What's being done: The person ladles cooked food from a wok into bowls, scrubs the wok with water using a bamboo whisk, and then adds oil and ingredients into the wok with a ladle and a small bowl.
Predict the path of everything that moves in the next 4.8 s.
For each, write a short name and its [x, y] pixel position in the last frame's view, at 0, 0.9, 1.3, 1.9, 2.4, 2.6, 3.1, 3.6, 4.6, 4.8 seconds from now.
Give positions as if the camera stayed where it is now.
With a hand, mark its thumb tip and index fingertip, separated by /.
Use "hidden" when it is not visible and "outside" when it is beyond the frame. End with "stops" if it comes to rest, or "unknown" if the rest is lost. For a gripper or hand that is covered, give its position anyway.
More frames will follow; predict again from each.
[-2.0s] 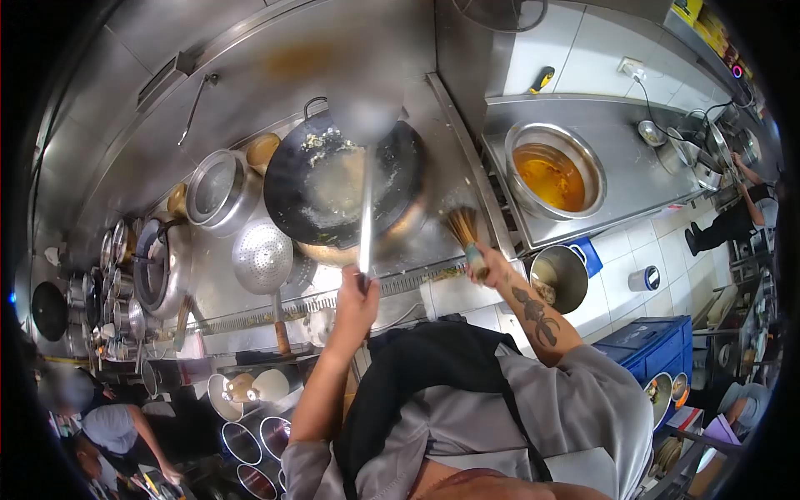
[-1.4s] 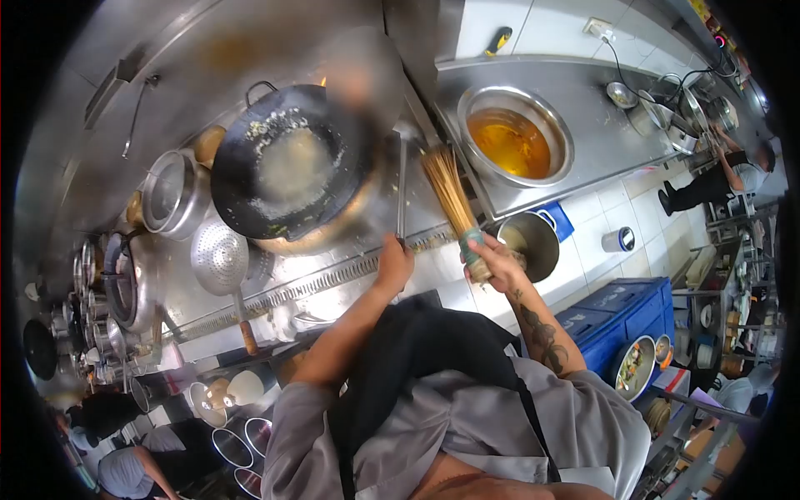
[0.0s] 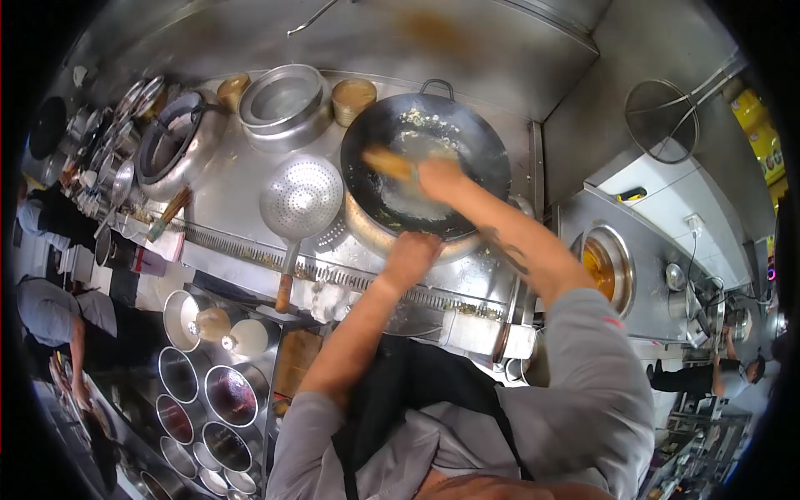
bamboo whisk: [402, 169] [472, 160] [446, 149] [438, 210] [473, 162] [482, 168] [411, 211] [444, 209] [433, 209] [406, 176]
left hand: [441, 245]/[433, 248] [440, 246]/[434, 249] [440, 244]/[432, 247] [439, 245]/[433, 247] [437, 246]/[430, 249] [436, 247]/[428, 249] [430, 248]/[424, 248] [428, 260]/[424, 242] [417, 249]/[416, 247] [420, 250]/[417, 249]
right hand: [422, 192]/[423, 180] [477, 187]/[482, 184] [464, 171]/[468, 162] [451, 224]/[458, 217] [486, 193]/[493, 185] [492, 177]/[497, 167] [438, 222]/[439, 210] [468, 206]/[460, 194] [461, 209]/[457, 198] [438, 201]/[439, 190]

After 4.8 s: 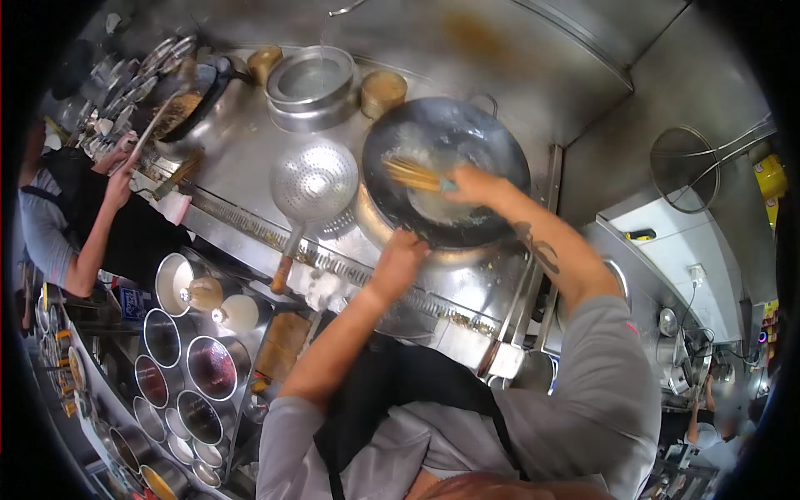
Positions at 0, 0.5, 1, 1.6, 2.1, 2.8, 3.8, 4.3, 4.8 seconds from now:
bamboo whisk: [425, 179] [409, 199] [490, 221] [422, 199] [436, 231] [506, 167] [511, 222] [428, 143] [483, 187]
left hand: [427, 255]/[424, 254] [386, 271]/[385, 255] [366, 280]/[365, 266] [304, 397]/[300, 407] [304, 380]/[300, 396] [323, 360]/[313, 364] [438, 257]/[437, 258] stops
right hand: [453, 210]/[456, 198] [430, 216]/[434, 211] [516, 228]/[513, 212] [437, 203]/[444, 193] [458, 243]/[463, 236] [511, 180]/[523, 179] [527, 242]/[533, 232] [441, 165]/[449, 160] [489, 209]/[495, 203]

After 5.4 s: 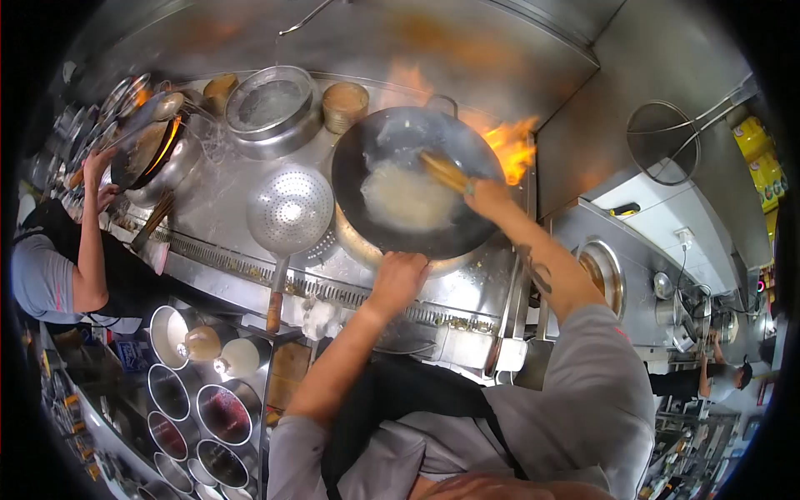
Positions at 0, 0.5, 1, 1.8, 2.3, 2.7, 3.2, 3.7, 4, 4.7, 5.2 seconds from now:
bamboo whisk: [451, 176] [430, 205] [410, 166] [435, 227] [453, 188] [418, 164] [452, 223] [445, 212] [455, 205] [436, 229] [440, 187]
right hand: [459, 192]/[465, 186] [438, 217]/[442, 207] [418, 183]/[427, 180] [460, 229]/[464, 222] [474, 215]/[478, 210] [433, 184]/[441, 180] [460, 240]/[464, 228] [459, 232]/[465, 222] [465, 226]/[472, 217] [455, 242]/[457, 229] [459, 213]/[445, 192]

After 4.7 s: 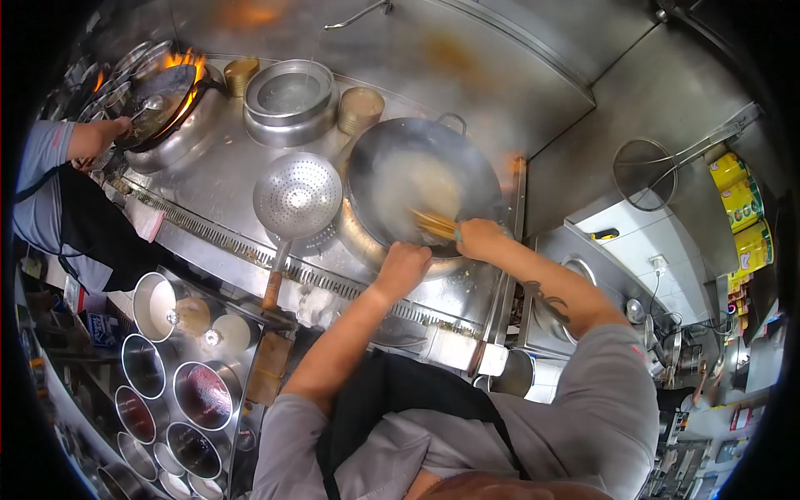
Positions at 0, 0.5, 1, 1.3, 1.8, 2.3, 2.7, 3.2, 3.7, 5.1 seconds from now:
bamboo whisk: [442, 227] [450, 191] [469, 200] [422, 157] [443, 194] [452, 209] [409, 174] [452, 223] [472, 233] [469, 234]
left hand: [430, 262]/[425, 262] [431, 262]/[425, 262] [430, 261]/[425, 263] [431, 262]/[425, 263] [430, 261]/[424, 261] [428, 261]/[424, 262] [429, 261]/[426, 263] [423, 271]/[424, 256] [426, 278]/[423, 255] [427, 279]/[422, 253]
right hand: [459, 241]/[461, 230] [464, 216]/[453, 196] [487, 209]/[487, 202] [439, 181]/[442, 172] [450, 217]/[453, 209] [462, 223]/[467, 213] [419, 196]/[426, 191] [473, 234]/[478, 225] [485, 236]/[485, 229] [479, 235]/[487, 228]

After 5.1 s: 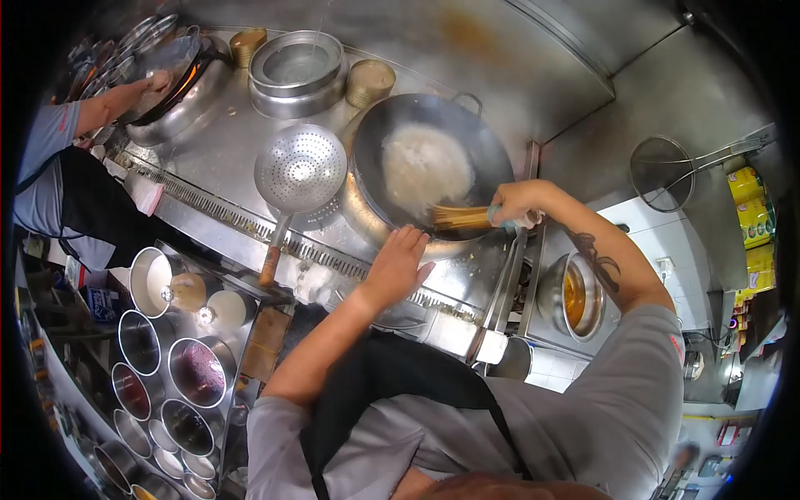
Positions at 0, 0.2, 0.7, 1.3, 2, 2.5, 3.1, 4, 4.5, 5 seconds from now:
bamboo whisk: [478, 217] [448, 202] [446, 198] [472, 209] [473, 153] [450, 184] [474, 195] [486, 205] [537, 240] [467, 320]
white cloth: [314, 282] [314, 282] [314, 282] [314, 282] [314, 282] [314, 282] [315, 274] [386, 261] [400, 230] [400, 230]
left hand: [430, 263]/[426, 235] [431, 265]/[426, 236] [435, 267]/[427, 236] [380, 286]/[368, 253] [332, 332]/[323, 312] [326, 332]/[312, 313] [319, 290]/[306, 262] [374, 224]/[395, 243] [414, 219]/[411, 218] [413, 219]/[413, 223]
right hand: [488, 220]/[496, 213] [468, 212]/[476, 208] [462, 211]/[472, 205] [481, 219]/[489, 216] [482, 175]/[487, 171] [451, 205]/[455, 199] [486, 211]/[490, 204] [498, 223]/[504, 221] [525, 282]/[531, 272] [479, 323]/[467, 327]

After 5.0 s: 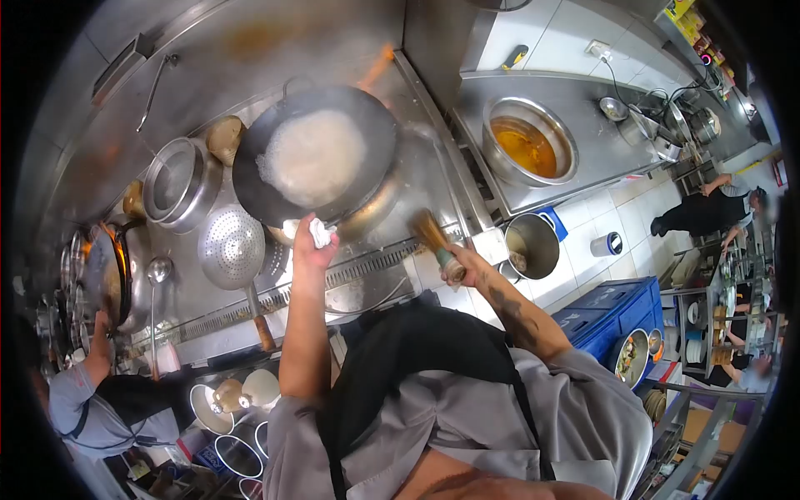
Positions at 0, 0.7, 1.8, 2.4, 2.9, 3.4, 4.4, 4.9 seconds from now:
black wok: [315, 157] [307, 169] [308, 157] [328, 126] [315, 174] [315, 156] [299, 160] [299, 160]
bamboo whisk: [438, 246] [446, 173] [295, 149] [328, 173] [431, 155] [436, 244] stops
long steel ladle: [455, 206] [455, 206] [455, 206] [455, 206] [455, 206] [451, 185] [191, 159] [163, 207]
white cloth: [310, 231] [292, 256] [278, 227] [308, 201] [267, 271] [317, 228] [292, 311] [294, 314]
left hand: [313, 215]/[316, 217] [300, 246]/[303, 244] [298, 223]/[291, 220] [329, 210]/[295, 197] [274, 259]/[271, 259] [320, 215]/[325, 213] [313, 313]/[283, 300] [273, 326]/[255, 320]
right hand: [447, 242]/[443, 252] [467, 188]/[456, 198] [304, 173]/[307, 171] [356, 217]/[350, 189] [440, 189]/[443, 165] [457, 240]/[465, 221] [218, 172]/[222, 174] [169, 193]/[168, 197]

